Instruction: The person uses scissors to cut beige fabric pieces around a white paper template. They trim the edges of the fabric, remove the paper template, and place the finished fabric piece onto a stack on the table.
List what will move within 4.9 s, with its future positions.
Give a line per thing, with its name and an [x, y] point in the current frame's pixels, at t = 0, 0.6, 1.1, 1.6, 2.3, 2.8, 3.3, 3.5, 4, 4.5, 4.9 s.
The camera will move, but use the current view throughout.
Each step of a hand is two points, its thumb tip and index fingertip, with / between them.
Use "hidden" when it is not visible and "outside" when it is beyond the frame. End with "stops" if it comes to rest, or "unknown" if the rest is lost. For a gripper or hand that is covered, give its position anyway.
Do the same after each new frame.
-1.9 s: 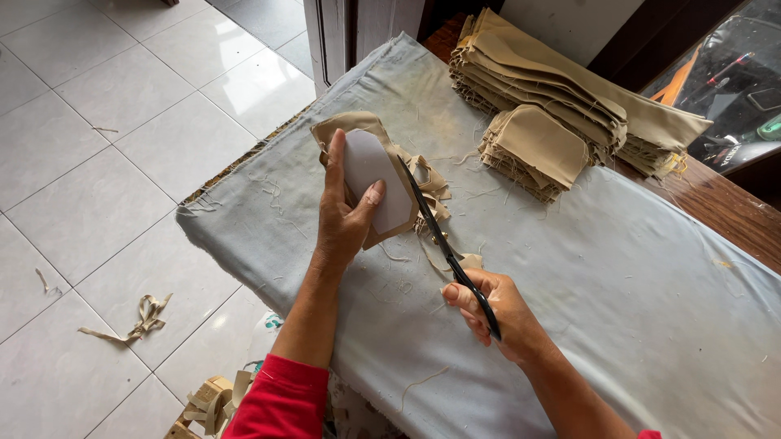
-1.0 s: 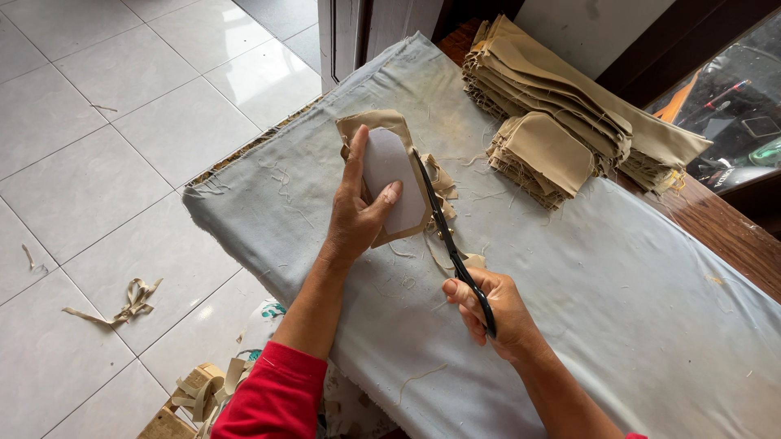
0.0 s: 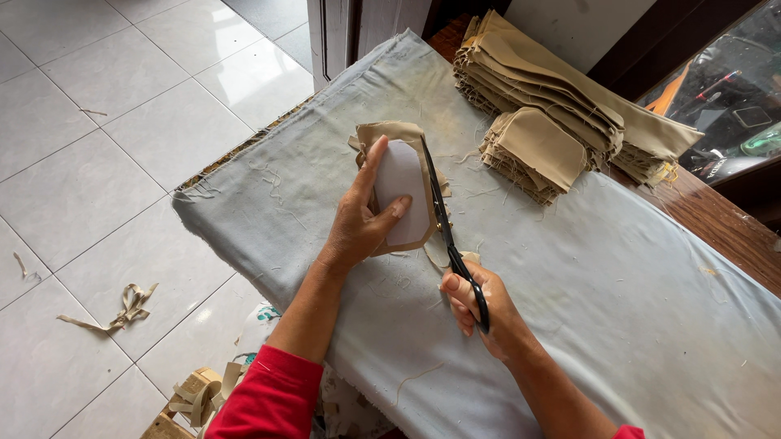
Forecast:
black tailor scissors: [450, 241] [452, 241] [454, 242] [460, 241] [460, 240] [461, 240] [462, 252] [470, 258] [471, 253] [466, 252] [464, 253]
beige fabric piece with white template: [398, 188] [399, 187] [397, 187] [391, 189] [396, 193] [390, 185] [376, 198] [370, 196] [386, 211] stops
left hand: [408, 200]/[381, 137] [409, 206]/[387, 142] [400, 207]/[389, 145] [381, 210]/[394, 172] [385, 213]/[399, 181] [394, 191]/[359, 132] [375, 166]/[375, 173] [366, 164]/[366, 170] [392, 188]/[390, 189] stops
right hand: [446, 273]/[442, 288] [444, 273]/[443, 289] [448, 273]/[451, 293] [462, 284]/[461, 289] [460, 277]/[462, 290] [459, 277]/[466, 295] [475, 300]/[475, 301] [485, 303]/[487, 305] [484, 297]/[486, 303] [477, 299]/[477, 302] [476, 299]/[473, 300]

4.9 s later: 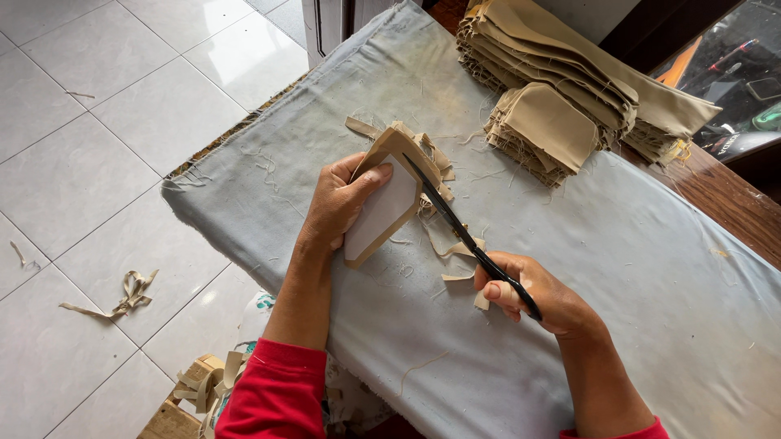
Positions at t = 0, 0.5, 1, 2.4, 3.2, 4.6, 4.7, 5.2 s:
beige fabric piece with white template: [386, 196] [383, 198] [383, 200] [384, 213] [385, 220] [388, 80] [381, 78] [385, 71]
left hand: [393, 170]/[388, 172] [393, 170]/[392, 170] [392, 171]/[392, 170] [399, 178]/[403, 176] [401, 188]/[403, 190] [382, 97]/[386, 91] [375, 96]/[378, 94] [387, 101]/[390, 93]
right hand: [481, 288]/[478, 289] [484, 288]/[481, 289] [483, 284]/[487, 293] [468, 287]/[477, 291] [472, 284]/[482, 290] [473, 283]/[469, 291] [468, 284]/[466, 292] [464, 278]/[471, 293]

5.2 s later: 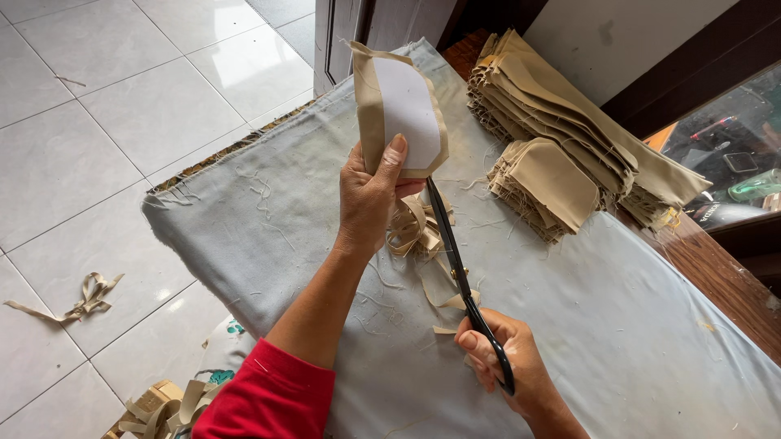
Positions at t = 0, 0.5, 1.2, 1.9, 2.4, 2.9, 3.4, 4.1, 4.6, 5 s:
beige fabric piece with white template: [402, 112] [404, 113] [399, 120] [423, 128] [415, 140] [415, 144] [410, 141] [384, 122] [396, 127] [397, 129]
left hand: [400, 143]/[403, 134] [404, 145]/[406, 139] [418, 159]/[405, 135] [407, 152]/[411, 139] [407, 151]/[408, 138] [409, 152]/[411, 141] [391, 146]/[391, 130] [381, 133]/[408, 129] [398, 145]/[416, 133] [399, 145]/[420, 138]
right hand: [459, 334]/[464, 349] [458, 332]/[465, 348] [455, 334]/[461, 347] [457, 333]/[460, 346] [458, 330]/[468, 346] [457, 328]/[471, 346] [454, 330]/[485, 352] [455, 331]/[461, 347] [460, 322]/[462, 340] [455, 321]/[462, 339]

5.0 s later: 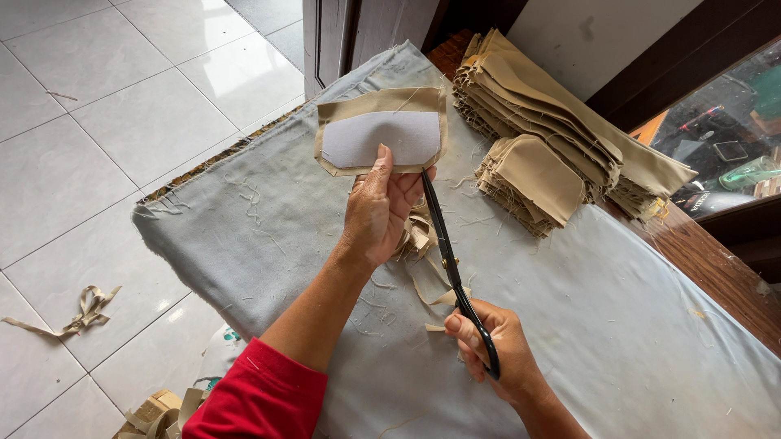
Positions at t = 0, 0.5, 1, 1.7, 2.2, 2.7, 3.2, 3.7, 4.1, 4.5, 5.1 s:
black tailor scissors: [454, 274] [447, 281] [455, 280] [460, 279] [459, 277] [460, 277] [526, 299] [587, 328] stops
beige fabric piece with white template: [382, 132] [370, 129] [361, 130] [372, 125] [377, 126] [379, 129] [400, 139] [444, 206] [425, 165] [403, 191] [443, 172]
left hand: [384, 148]/[405, 140] [402, 157]/[398, 153] [389, 151]/[402, 167] [395, 157]/[409, 159] [399, 160]/[412, 166] [401, 163]/[416, 171] [393, 177]/[396, 146] [409, 195]/[426, 149] [412, 165]/[409, 164] [418, 174]/[404, 184] [423, 184]/[433, 178]
right hand: [447, 318]/[455, 337] [443, 330]/[454, 343] [454, 328]/[465, 343] [460, 324]/[468, 342] [457, 324]/[482, 341] [458, 323]/[481, 341] [552, 342]/[559, 310] [478, 187]/[480, 180] [459, 186]/[494, 166] [407, 219]/[421, 183] [453, 187]/[454, 197]

